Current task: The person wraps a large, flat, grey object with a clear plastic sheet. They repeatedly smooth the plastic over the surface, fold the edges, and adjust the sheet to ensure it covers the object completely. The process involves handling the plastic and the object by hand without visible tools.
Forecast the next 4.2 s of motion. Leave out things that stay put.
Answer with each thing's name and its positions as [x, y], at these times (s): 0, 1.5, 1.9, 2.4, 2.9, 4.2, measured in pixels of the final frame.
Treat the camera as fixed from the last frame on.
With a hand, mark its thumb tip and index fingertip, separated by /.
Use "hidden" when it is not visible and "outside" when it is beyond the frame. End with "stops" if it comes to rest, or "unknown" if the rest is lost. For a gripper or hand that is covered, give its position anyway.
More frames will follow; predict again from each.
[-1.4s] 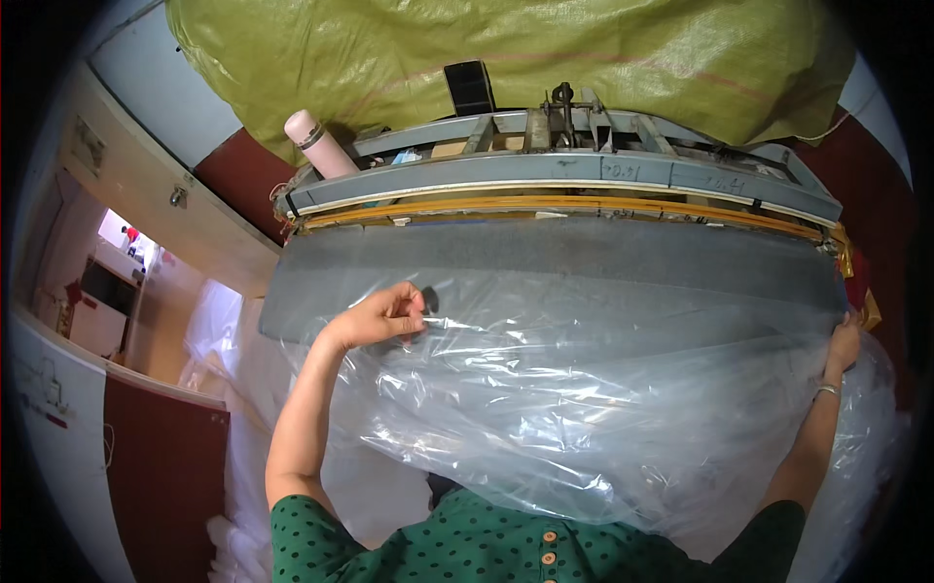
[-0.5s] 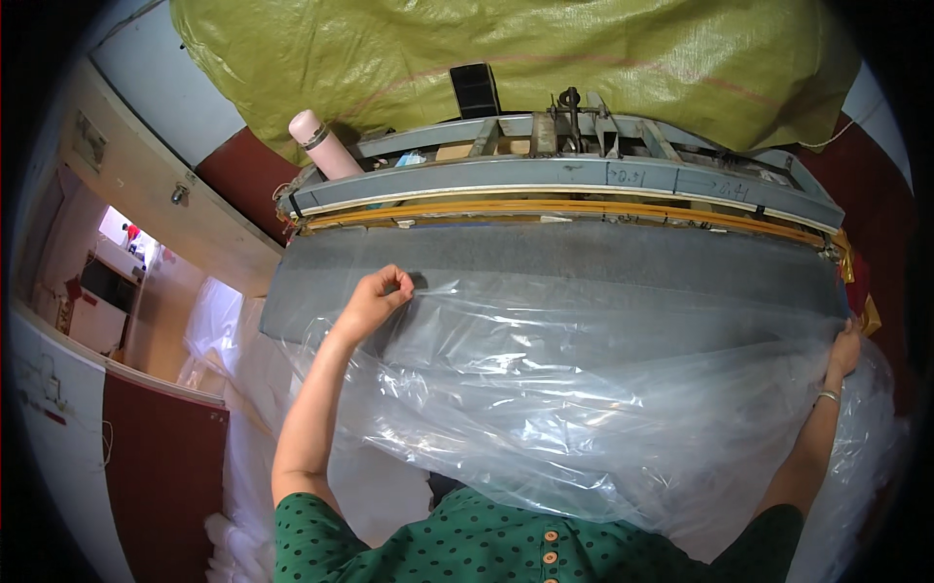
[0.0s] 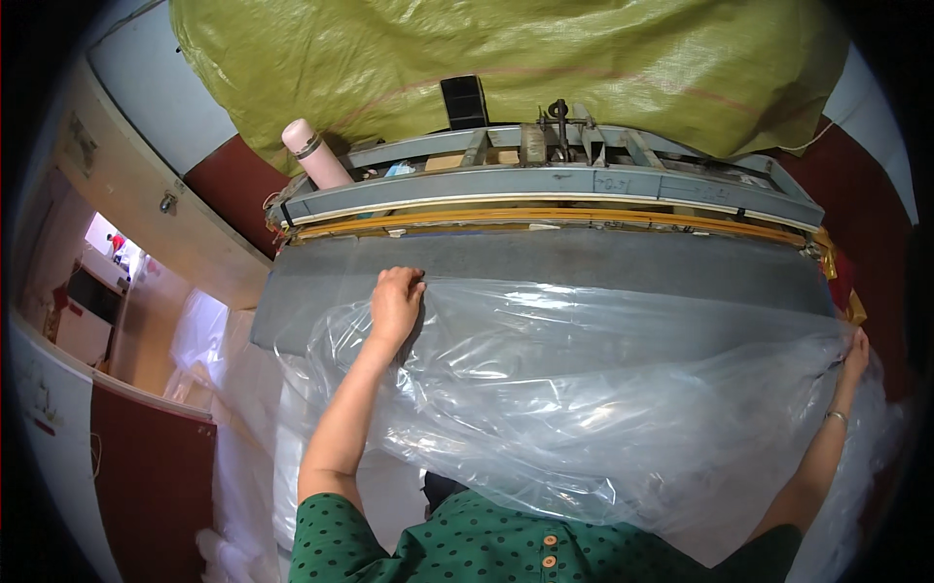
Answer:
clear plastic sheet: [584, 401] [565, 336] [513, 365] [554, 369] [547, 379] [583, 411]
left hand: [421, 286]/[416, 279] [364, 231]/[360, 231] [308, 290]/[302, 286] [381, 400]/[386, 400] [303, 358]/[312, 360] [451, 325]/[448, 320]
right hand: [861, 325]/[856, 324] [799, 202]/[804, 199] [574, 251]/[582, 249] [769, 309]/[776, 319] [785, 311]/[791, 321] [820, 396]/[821, 406]

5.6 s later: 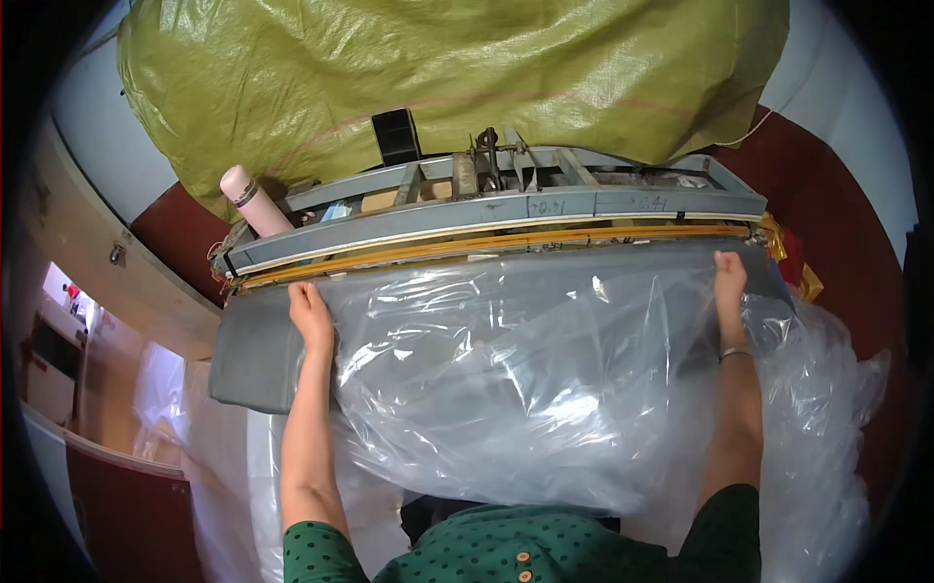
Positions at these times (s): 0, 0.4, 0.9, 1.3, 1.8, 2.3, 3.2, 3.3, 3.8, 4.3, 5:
clear plastic sheet: [533, 379] [513, 358] [515, 367] [515, 374] [542, 428] [486, 453] [496, 385] [496, 385] [557, 404] [614, 408] [596, 416]
left hand: [309, 283]/[311, 290] [310, 267]/[313, 276] [292, 277]/[292, 276] [317, 312]/[311, 315] [396, 331]/[418, 314] [387, 373]/[365, 349] [268, 359]/[241, 346] [259, 361]/[235, 349] [390, 445]/[397, 444] [538, 471]/[544, 469] [379, 438]/[386, 429]
right hand: [721, 249]/[723, 255] [702, 225]/[705, 234] [718, 234]/[721, 231] [735, 282]/[738, 296] [762, 343]/[763, 346] [413, 313]/[406, 308] [784, 296]/[785, 301] [785, 297]/[786, 303] [780, 294]/[780, 303] stops

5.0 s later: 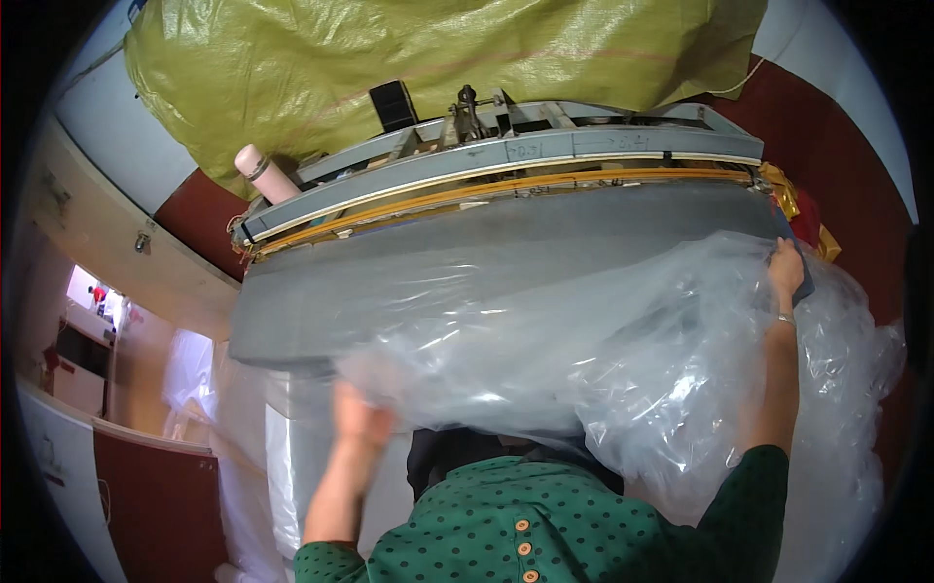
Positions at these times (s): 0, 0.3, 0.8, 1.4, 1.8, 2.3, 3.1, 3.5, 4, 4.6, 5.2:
clear plastic sheet: [584, 357] [521, 349] [482, 341] [519, 361] [524, 358] [531, 355] [526, 305] [522, 295] [511, 304] [436, 325] [454, 336]
left hand: [366, 379]/[374, 372] [203, 350]/[210, 346] [158, 309]/[160, 323] [340, 311]/[336, 292] [345, 286]/[343, 289] [360, 278]/[358, 268] [293, 247]/[298, 254] [297, 239]/[298, 249] [291, 247]/[291, 249] [252, 297]/[246, 296] [398, 419]/[404, 414]
right hand: [779, 235]/[780, 243] [774, 232]/[775, 241] [773, 232]/[775, 242] [782, 235]/[784, 246] [783, 237]/[784, 245] [824, 259]/[819, 259] [726, 179]/[725, 185] [720, 172]/[723, 179] [737, 183]/[738, 180] [477, 216]/[489, 217] [668, 247]/[678, 254]

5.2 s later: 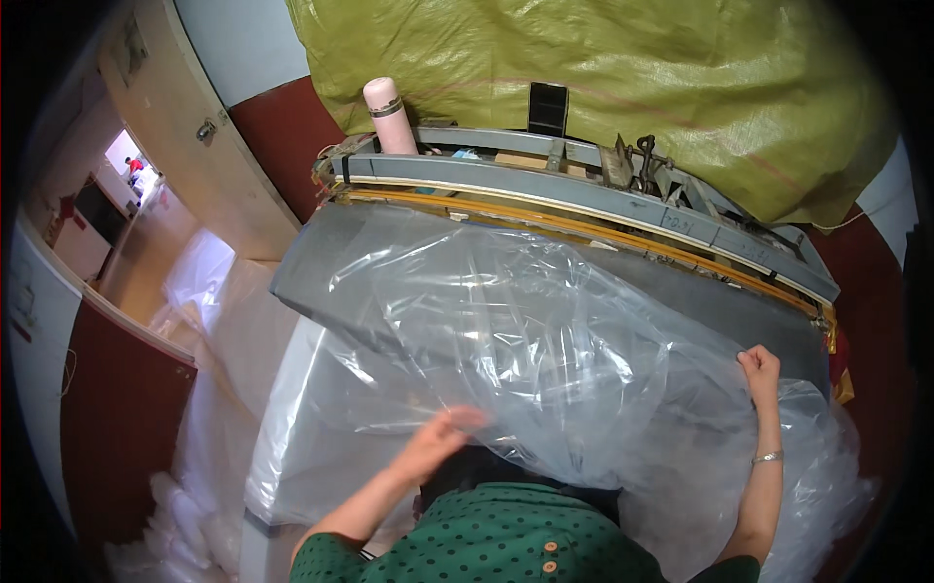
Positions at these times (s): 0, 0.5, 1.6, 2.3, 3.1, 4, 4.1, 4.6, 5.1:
clear plastic sheet: [547, 364] [555, 370] [579, 411] [586, 360] [575, 364] [562, 415] [545, 421] [478, 410] [449, 439]
clear plastic sheet: hidden hidden hidden hidden hidden hidden hidden [272, 421] [298, 441]
left hand: [467, 427]/[471, 422] [336, 278]/[328, 278] [484, 247]/[478, 238] [402, 197]/[402, 205] [399, 241]/[396, 238] [461, 292]/[461, 297] [451, 304]/[451, 308] [418, 450]/[420, 443] [270, 486]/[273, 481]
right hand: [744, 355]/[748, 364] [767, 389]/[772, 398] [789, 451]/[790, 459] [777, 291]/[776, 298] [775, 301]/[775, 311] [668, 317]/[666, 277] [561, 306]/[534, 219] [452, 261]/[456, 267] [439, 279]/[444, 291]

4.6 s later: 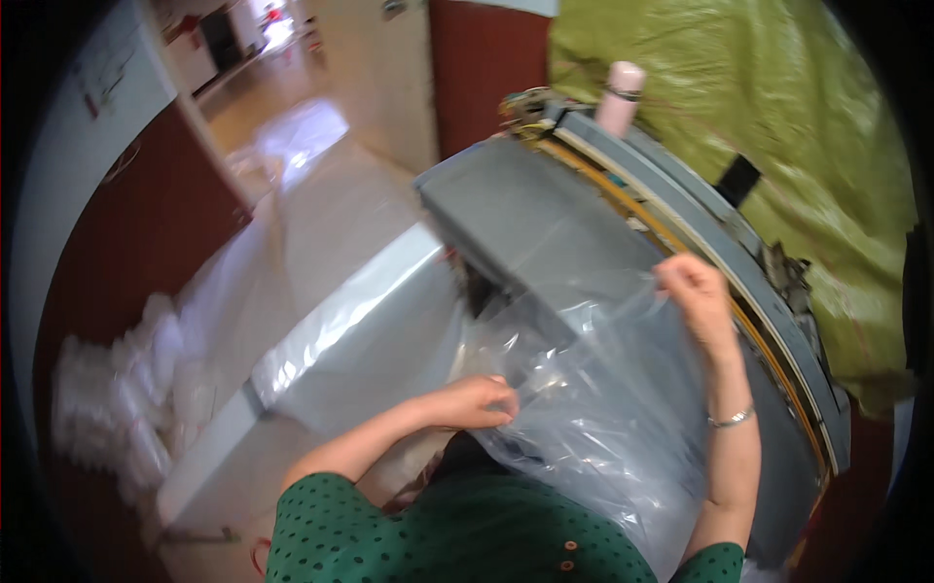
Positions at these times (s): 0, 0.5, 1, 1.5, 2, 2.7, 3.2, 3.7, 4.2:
clear plastic sheet: [598, 408] [539, 419] [545, 420] [552, 421] [550, 422] [568, 477] stops
clear plastic sheet: [365, 313] [357, 340] [361, 348] [361, 346] [360, 350] [367, 360] [401, 347] [422, 367] [385, 332]
left hand: [510, 416]/[513, 410] [299, 370]/[302, 366] [242, 421]/[240, 425] [235, 420]/[237, 421] [247, 410]/[248, 410] [378, 312]/[381, 313] [326, 271]/[339, 272] [454, 235]/[465, 231] [201, 123]/[206, 118]
right hand: [664, 271]/[661, 277] [621, 274]/[616, 286] unknown

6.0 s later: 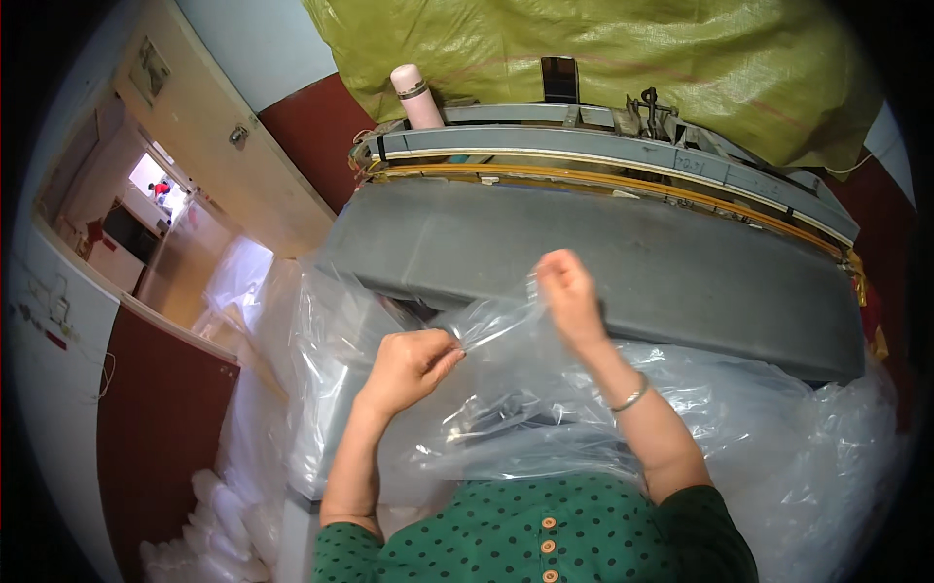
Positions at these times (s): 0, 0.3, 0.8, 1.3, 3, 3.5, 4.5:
clear plastic sheet: [460, 386] [564, 375] [518, 331] [549, 312] [661, 367] [624, 362] [601, 383]
left hand: [456, 349]/[446, 348] [418, 386]/[411, 380] [192, 206]/[189, 199] [366, 218]/[343, 198] [619, 412]/[627, 361] [427, 345]/[431, 331] [461, 353]/[460, 316]
right hand: [542, 267]/[539, 268] [826, 287]/[824, 284] [866, 347]/[869, 348] [857, 336]/[862, 333] [850, 315]/[848, 324] stops

